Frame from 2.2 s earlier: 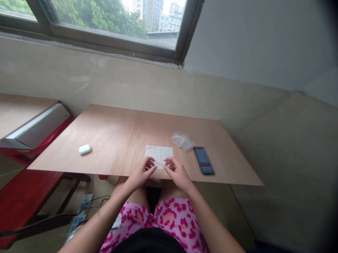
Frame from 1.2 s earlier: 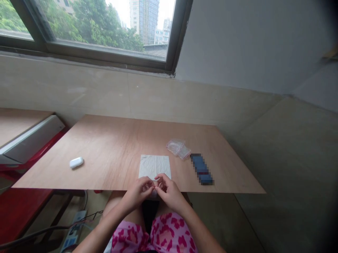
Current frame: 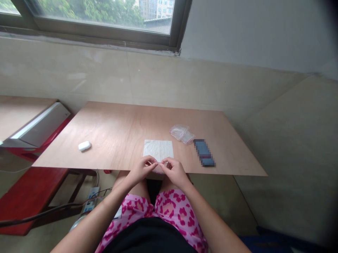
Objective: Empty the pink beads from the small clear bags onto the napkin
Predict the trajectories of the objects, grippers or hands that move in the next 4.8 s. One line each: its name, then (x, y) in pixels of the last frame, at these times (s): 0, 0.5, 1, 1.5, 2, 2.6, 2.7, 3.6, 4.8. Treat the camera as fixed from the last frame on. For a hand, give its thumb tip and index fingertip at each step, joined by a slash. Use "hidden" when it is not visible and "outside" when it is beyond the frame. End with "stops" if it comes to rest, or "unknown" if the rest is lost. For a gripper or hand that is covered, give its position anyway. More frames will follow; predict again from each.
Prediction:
small clear zip bag: (158, 169) (158, 166) (158, 165) (157, 167) (169, 135) (176, 131) stops
left hand: (158, 163)/(156, 166) (156, 160)/(153, 163) (156, 161)/(152, 164) (156, 163)/(151, 163) (150, 160)/(151, 154) (153, 159)/(152, 170) (154, 160)/(156, 168) (161, 170)/(162, 172) (156, 173)/(170, 169)
right hand: (161, 164)/(161, 166) (161, 162)/(163, 165) (161, 162)/(164, 165) (160, 165)/(162, 160) (173, 136)/(176, 138) (175, 152)/(176, 164) (167, 157)/(169, 166) (161, 183)/(147, 159) (152, 179)/(155, 179)

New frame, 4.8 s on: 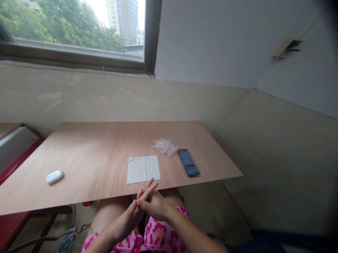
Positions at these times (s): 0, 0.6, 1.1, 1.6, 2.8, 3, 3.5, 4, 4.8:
small clear zip bag: (160, 145) (160, 145) (160, 145) (160, 145) (160, 145) (160, 145) (159, 145) (154, 149) (140, 194)
left hand: (138, 196)/(154, 187) (142, 224)/(158, 212) (145, 196)/(144, 220) (143, 194)/(150, 202) (134, 189)/(142, 178) (128, 189)/(137, 191) (128, 188)/(131, 190) (129, 183)/(132, 184) (142, 185)/(141, 195)
right hand: (135, 204)/(138, 202) (134, 201)/(138, 205) (134, 203)/(130, 194) (129, 220)/(124, 193) (143, 186)/(138, 181) (163, 152)/(161, 151) (163, 143)/(164, 143) (153, 149)/(153, 149) (138, 192)/(141, 194)

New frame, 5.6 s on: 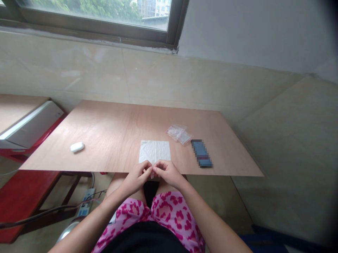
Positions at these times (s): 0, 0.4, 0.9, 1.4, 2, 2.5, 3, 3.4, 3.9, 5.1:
small clear zip bag: (153, 173) (151, 177) (150, 168) (150, 170) (149, 172) (149, 170) (148, 162) (151, 158) (148, 151) (154, 146)
left hand: (153, 168)/(151, 176) (150, 176)/(148, 180) (146, 166)/(144, 171) (156, 176)/(154, 158) (156, 178)/(154, 164) (143, 174)/(149, 162) (138, 165)/(143, 152) (149, 168)/(151, 149) (151, 155)/(153, 146) (151, 153)/(151, 145)
right hand: (152, 169)/(154, 172) (151, 177)/(153, 178) (155, 168)/(157, 170) (154, 167)/(156, 165) (152, 171)/(149, 174) (151, 174)/(150, 167) (153, 169)/(152, 159) (152, 162)/(151, 154) (154, 151)/(150, 150) (161, 140)/(157, 138)

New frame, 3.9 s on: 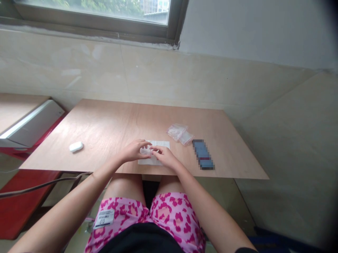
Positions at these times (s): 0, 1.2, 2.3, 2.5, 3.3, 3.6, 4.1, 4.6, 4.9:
small clear zip bag: (147, 151) (153, 146) (143, 131) (139, 132) stops
small clear zip bag: hidden hidden (180, 132) (180, 133) (175, 133) (162, 160) (147, 177) (147, 180) (147, 180)
left hand: (150, 156)/(152, 146) (150, 154)/(150, 145) (146, 136)/(147, 127) (145, 139)/(147, 131) (146, 176)/(149, 171) (145, 172)/(146, 169) (151, 169)/(148, 179) (149, 171)/(147, 181) (148, 172)/(147, 181)
right hand: (153, 152)/(149, 150) (161, 140)/(156, 138) (178, 135)/(183, 132) (179, 135)/(182, 139) (174, 133)/(174, 135) (160, 159)/(162, 161) (145, 176)/(146, 179) (145, 174)/(148, 179) (145, 173)/(148, 180)

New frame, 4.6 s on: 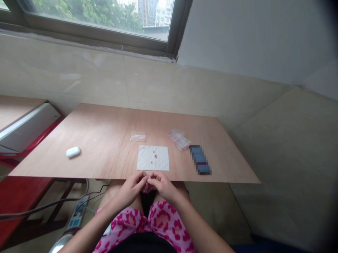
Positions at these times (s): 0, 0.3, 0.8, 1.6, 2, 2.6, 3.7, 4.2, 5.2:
left hand: (150, 176)/(148, 186) (149, 177)/(148, 186) (151, 177)/(148, 186) (151, 176)/(149, 186) (151, 178)/(150, 188) (150, 182)/(149, 188) (148, 183)/(144, 187) (144, 180)/(141, 186) (152, 188)/(154, 171)

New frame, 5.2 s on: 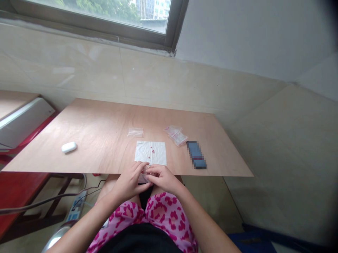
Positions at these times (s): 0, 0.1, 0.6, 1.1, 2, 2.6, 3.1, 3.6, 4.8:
small clear zip bag: (143, 176) (144, 177) (146, 181) (146, 170) (145, 168) (143, 177) (146, 151) (149, 148) (139, 130)
left hand: (150, 181)/(151, 166) (150, 183)/(152, 169) (150, 190)/(154, 170) (137, 176)/(143, 159) (143, 173)/(144, 156) (147, 184)/(149, 170) (147, 159)/(144, 151) (149, 156)/(147, 149) (144, 133)/(143, 122)
right hand: (147, 177)/(143, 180) (148, 177)/(147, 183) (149, 185)/(150, 186) (151, 174)/(149, 167) (149, 173)/(148, 163) (144, 180)/(145, 181) (160, 142)/(152, 141) unknown

